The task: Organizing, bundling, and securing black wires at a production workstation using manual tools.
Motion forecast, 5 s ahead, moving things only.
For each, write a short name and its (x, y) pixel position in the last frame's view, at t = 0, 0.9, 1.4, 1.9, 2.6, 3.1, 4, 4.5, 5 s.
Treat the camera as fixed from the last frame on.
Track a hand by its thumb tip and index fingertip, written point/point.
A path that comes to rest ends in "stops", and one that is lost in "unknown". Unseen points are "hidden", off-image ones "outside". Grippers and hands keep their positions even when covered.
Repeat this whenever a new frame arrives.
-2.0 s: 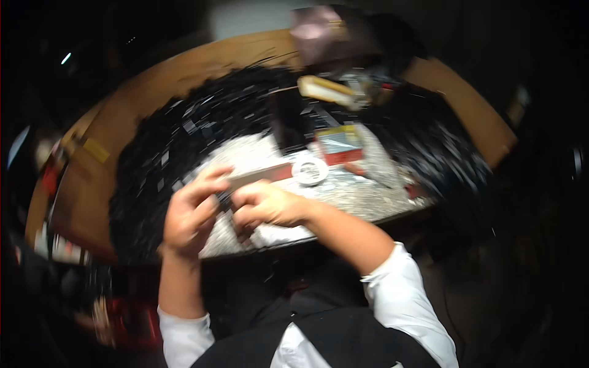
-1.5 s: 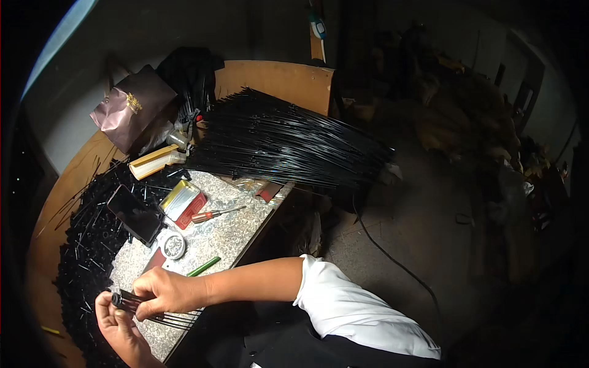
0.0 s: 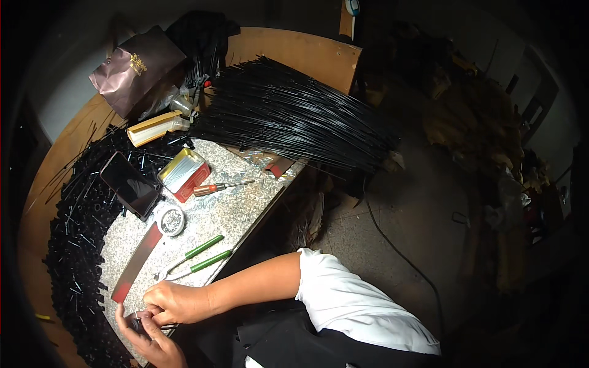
bundle of black ribs with round hub: (143, 324) (152, 327) (156, 328) (155, 329) (166, 326) (169, 329) (179, 336) (178, 338) (185, 332)
green-handled pincers: (190, 260) (190, 260) (190, 260) (190, 260) (183, 257) (183, 273) (230, 314) (232, 315) (221, 301)
left hand: (140, 319)/(124, 306) (155, 315)/(153, 317) (159, 317)/(155, 320) (160, 317)/(156, 320) (183, 313)/(157, 316) (187, 325)/(156, 307) (198, 343)/(186, 320) (206, 350)/(190, 326) (212, 334)/(189, 319)
right hand: (155, 320)/(165, 310) outside unknown

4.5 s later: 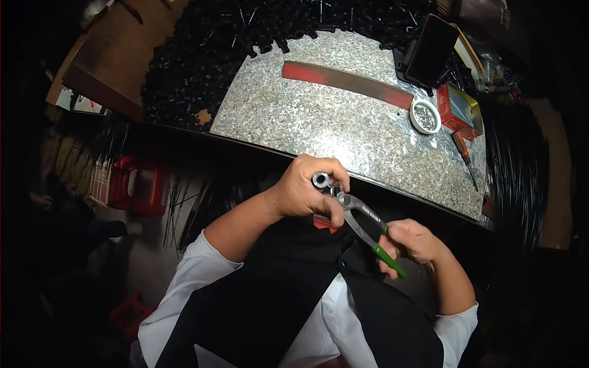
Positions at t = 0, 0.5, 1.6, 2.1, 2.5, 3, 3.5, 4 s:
bundle of black ribs with round hub: (321, 182) (326, 183) (317, 175) (314, 177) (311, 175) (338, 189) (329, 185) (325, 177)
green-handled pincers: (367, 228) (372, 206) (444, 113) (410, 108) (409, 101) (426, 141) (400, 161) (381, 178)
left hand: (339, 234)/(342, 189) (351, 224)/(345, 182) (355, 210)/(337, 146) (353, 216)/(331, 142) (346, 211)/(327, 140) (370, 230)/(367, 148) (366, 222)/(358, 149) (358, 221)/(343, 137)
right hand: (383, 247)/(381, 250) (402, 234)/(384, 201) (458, 132)/(456, 119) (435, 122)/(433, 122) (432, 122)/(433, 117) (384, 150)/(378, 150) (369, 158)/(374, 153) (340, 182)/(339, 176)

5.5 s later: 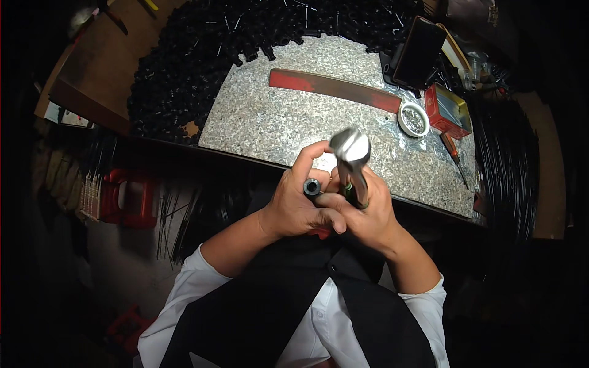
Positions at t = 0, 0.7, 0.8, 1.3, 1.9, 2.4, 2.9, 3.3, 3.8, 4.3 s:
bundle of black ribs with round hub: (312, 189) (301, 178) (301, 179) (308, 180) (306, 182) (239, 146) (102, 210) hidden hidden hidden
green-handled pincers: (352, 179) (363, 197) (363, 197) (368, 198) (370, 208) (372, 191) (371, 143) (371, 146) stops
left hand: (343, 233)/(330, 146) (346, 214)/(323, 142) (347, 214)/(323, 142) (353, 208)/(322, 144) (348, 210)/(333, 155) (250, 136)/(254, 97) unknown
right hand: (324, 204)/(337, 192) (384, 206)/(372, 175) (385, 204)/(373, 174) (389, 204)/(377, 173) (393, 220)/(376, 190) (385, 216)/(382, 172) (379, 161)/(382, 128) (395, 176)/(404, 147) (480, 194)/(492, 190) (482, 183)/(488, 179)

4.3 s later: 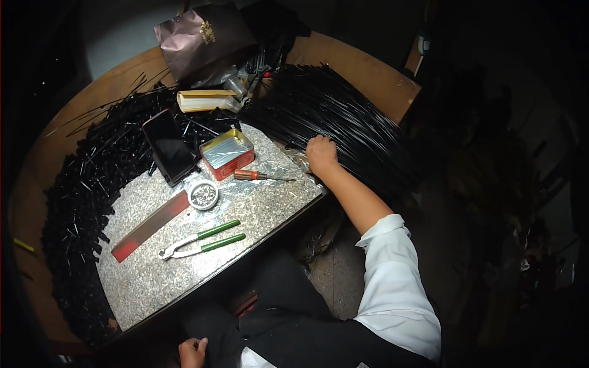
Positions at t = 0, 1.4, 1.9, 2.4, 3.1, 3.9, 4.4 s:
single thin black rib: hidden (301, 148) (308, 131) (334, 116) (305, 135) (232, 262) (226, 268)
left hand: (207, 339)/(203, 344) (206, 340)/(198, 336) (207, 341)/(198, 336) (206, 341)/(195, 334) (208, 340)/(199, 337) (231, 280)/(228, 262) (225, 282)/(224, 264)
right hand: (315, 153)/(317, 145) (290, 145)/(299, 141) (302, 127)/(306, 131) (339, 114)/(333, 121) (315, 133)/(309, 141) (245, 245)/(253, 255) (241, 251)/(240, 252)

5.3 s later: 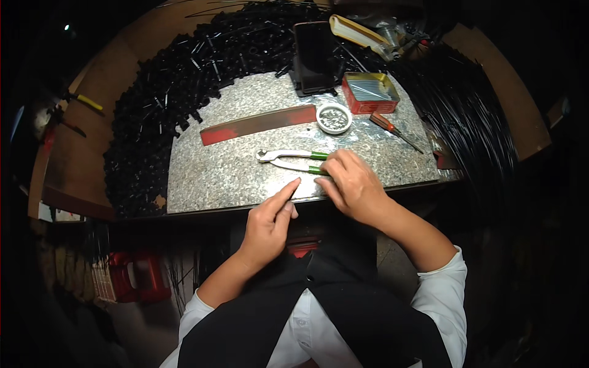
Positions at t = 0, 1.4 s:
green-handled pincers: (306, 161) (310, 174)
single thin black rib: (291, 201) (250, 193)
left hand: (290, 206)/(298, 178) (253, 197)/(252, 174)
right hand: (322, 183)/(328, 174) (338, 174)/(337, 163)

